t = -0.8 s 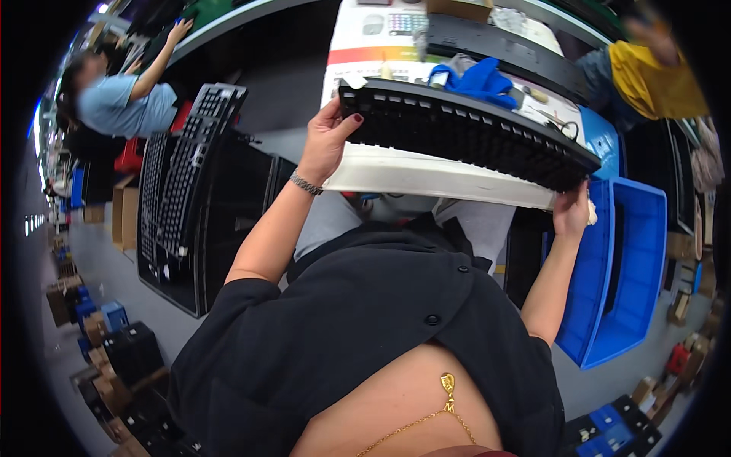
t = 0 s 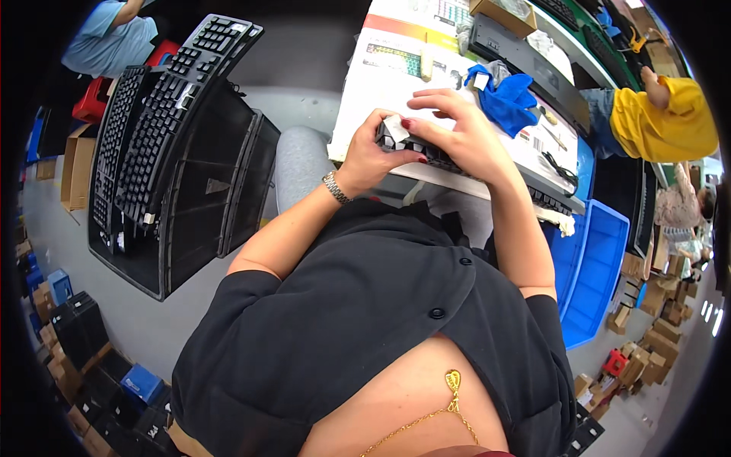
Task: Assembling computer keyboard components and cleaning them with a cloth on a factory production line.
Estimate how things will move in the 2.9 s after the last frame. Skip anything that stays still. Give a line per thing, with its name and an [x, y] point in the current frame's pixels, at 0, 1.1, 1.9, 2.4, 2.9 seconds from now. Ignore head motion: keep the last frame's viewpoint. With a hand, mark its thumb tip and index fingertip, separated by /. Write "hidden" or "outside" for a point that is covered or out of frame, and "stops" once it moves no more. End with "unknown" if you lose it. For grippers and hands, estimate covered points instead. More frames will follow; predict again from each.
black computer keyboard with cable: [480, 174] [477, 180] [483, 190] [482, 187] [482, 182]
small white paper label: [395, 128] [591, 210] [572, 230] hidden hidden
left hand: [418, 160]/[403, 122] [419, 177]/[405, 144] [400, 186]/[385, 144] [405, 183]/[388, 141] [409, 176]/[391, 137]
right hand: [421, 122]/[421, 107] [601, 198]/[600, 193] [578, 231]/[575, 234] [582, 214]/[584, 222] [550, 128]/[552, 124]

